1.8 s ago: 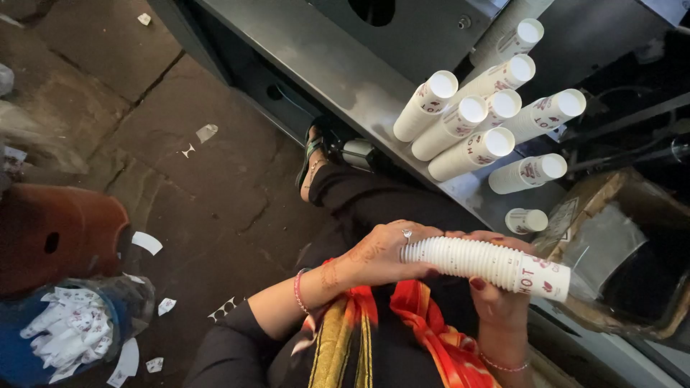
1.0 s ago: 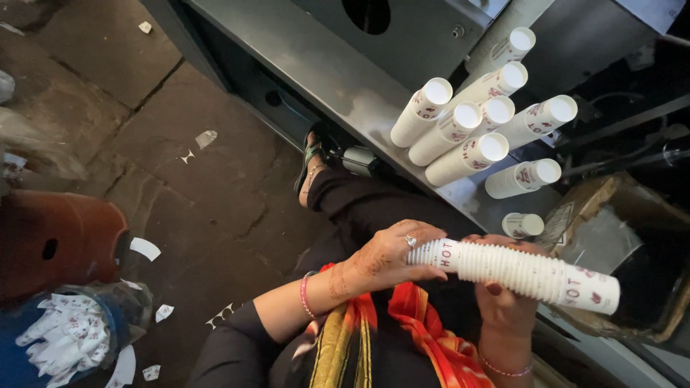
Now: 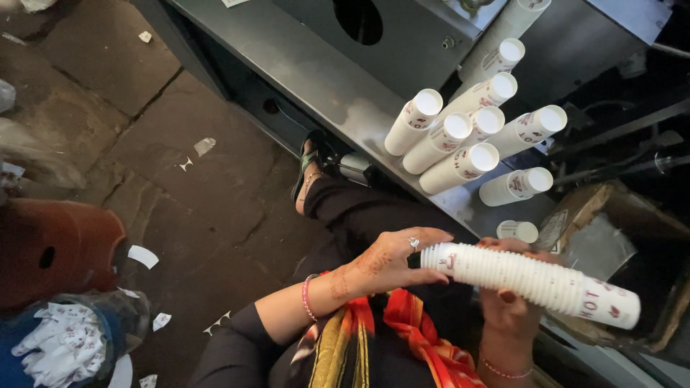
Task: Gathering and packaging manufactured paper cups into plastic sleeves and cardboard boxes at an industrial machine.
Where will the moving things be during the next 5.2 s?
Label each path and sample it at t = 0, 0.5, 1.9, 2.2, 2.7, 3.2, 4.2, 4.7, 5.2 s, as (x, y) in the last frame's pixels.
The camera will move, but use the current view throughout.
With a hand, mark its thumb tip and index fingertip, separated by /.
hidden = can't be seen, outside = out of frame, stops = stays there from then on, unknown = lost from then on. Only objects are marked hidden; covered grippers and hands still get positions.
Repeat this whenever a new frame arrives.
stack of white HOT paper cups: (530, 278) (537, 279) (468, 197) (473, 194) (470, 197) (395, 292) (417, 275) stops
left hand: (444, 283)/(449, 238) (447, 285)/(453, 235) (419, 230)/(423, 217) (416, 231)/(421, 219) (420, 230)/(424, 218) (394, 263)/(416, 277) (412, 273)/(427, 278) (407, 276)/(420, 275) (402, 277)/(420, 275)
right hand: (499, 292)/(524, 258) (484, 289)/(521, 257) (456, 215)/(464, 199) (443, 213)/(464, 201) (442, 217)/(461, 201) (377, 330)/(383, 289) (438, 282)/(425, 249) (431, 280)/(421, 248) (437, 278)/(428, 247)

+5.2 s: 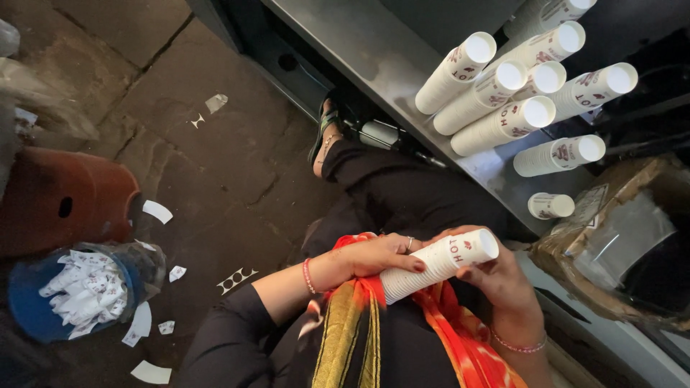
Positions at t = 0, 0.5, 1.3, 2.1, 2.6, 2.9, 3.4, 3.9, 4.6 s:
stack of white HOT paper cups: (439, 264) (442, 264) (477, 254) (514, 255) (517, 259) (528, 263) (538, 262) (534, 266) (564, 276)
left hand: (421, 267)/(437, 264) (418, 277)/(429, 269) (434, 266)/(431, 242) (444, 262)/(455, 218) (453, 269)/(461, 223) (443, 261)/(460, 221) (458, 268)/(461, 222) (452, 268)/(463, 226) (466, 275)/(470, 228)
right hand: (462, 272)/(451, 238) (446, 283)/(446, 241) (466, 279)/(491, 237) (489, 272)/(528, 236) (505, 286)/(541, 247) (512, 287)/(549, 249) (515, 276)/(547, 237) (511, 292)/(529, 243) (513, 289)/(548, 248)

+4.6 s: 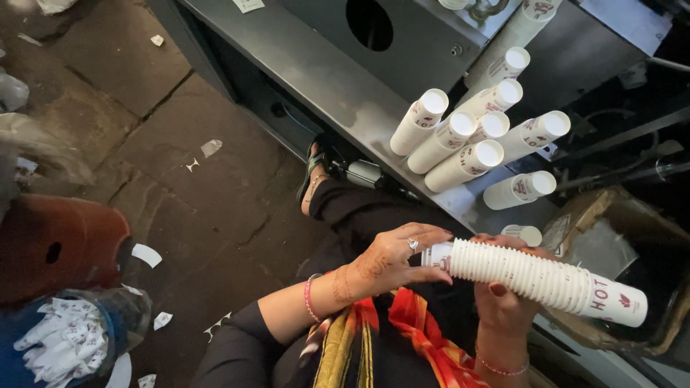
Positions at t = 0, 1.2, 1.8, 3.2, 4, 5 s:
stack of white HOT paper cups: (535, 277) (480, 191) (480, 191) (472, 206) (463, 207) (470, 216)
stack of white printed paper cups: (464, 166) (464, 166) (464, 166) (464, 166) (440, 186) (452, 182)
white paper cup: hidden (535, 186) (554, 185) (514, 200) (493, 199) hidden
right hand: (490, 291)/(519, 253) (518, 197)/(538, 180) (537, 195)/(573, 179) (488, 191)/(504, 175) (485, 213)/(501, 195) (444, 229)/(462, 215)

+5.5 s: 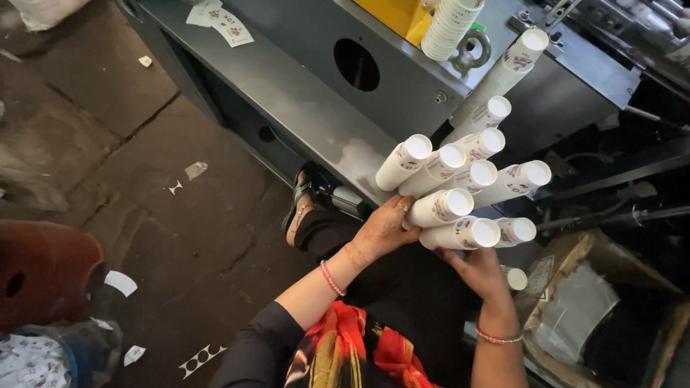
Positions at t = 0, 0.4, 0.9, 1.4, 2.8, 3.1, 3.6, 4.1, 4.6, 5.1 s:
stack of white HOT paper cups: (460, 235) (457, 231) (456, 221) (445, 219) (452, 237) stops
stack of white printed paper cups: (439, 208) (436, 205) (433, 198) (418, 194) (428, 213) stops
long stack of white paper cups: hidden hidden hidden hidden outside (478, 235) (565, 253) (544, 265) (558, 268) (559, 268)
left hand: (421, 228)/(416, 198) (416, 230)/(416, 201) (413, 222)/(411, 197) (396, 217)/(396, 192) (420, 212)/(432, 198) (409, 188)/(480, 196) (450, 287)/(447, 256) (447, 274)/(436, 255) (445, 281)/(452, 268) (458, 282)/(475, 270)
right hand: (439, 251)/(449, 229) (438, 247)/(444, 225) (439, 239)/(440, 220) (455, 246)/(459, 217) outside (511, 307)/(522, 278) (634, 316)/(668, 283) (504, 289)/(525, 257) (509, 284)/(543, 253) (506, 285)/(540, 252)

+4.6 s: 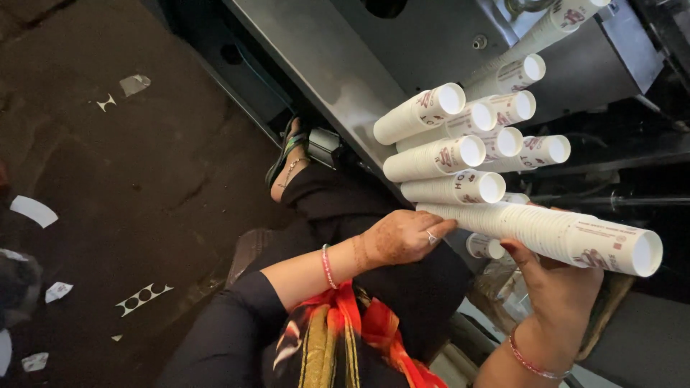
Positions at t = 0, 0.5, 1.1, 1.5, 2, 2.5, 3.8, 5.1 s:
long stack of white paper cups: (544, 232) (549, 233) (636, 267) (600, 272) (608, 225) (540, 233) (598, 215) (598, 215)
stack of white paper cups: hidden hidden (479, 214) (479, 214) (479, 214) (496, 181) (546, 184) (546, 184)
left hand: (437, 232)/(447, 221) (452, 235)/(472, 223) (431, 249)/(447, 234) (451, 232)/(474, 221) (438, 241)/(448, 230) (432, 232)/(431, 229) (399, 248)/(410, 227) (399, 250)/(404, 231)
right hand: (506, 240)/(546, 213) (503, 240)/(543, 211) (550, 249)/(604, 233) (520, 247)/(580, 226) (533, 214)/(563, 197) (512, 252)/(554, 213) outside outside

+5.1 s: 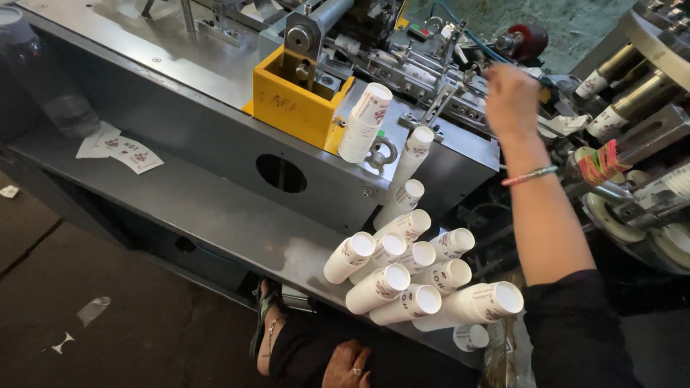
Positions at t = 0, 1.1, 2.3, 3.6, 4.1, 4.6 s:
crumpled paper cup blank: (565, 125) (586, 50) (331, 371) outside outside hidden
left hand: (372, 370)/(368, 348) (376, 368)/(368, 345) (333, 341)/(358, 328) (173, 376)/(189, 365) outside (193, 385)/(196, 378)
right hand: (489, 82)/(486, 80) (537, 71)/(540, 75) outside unknown

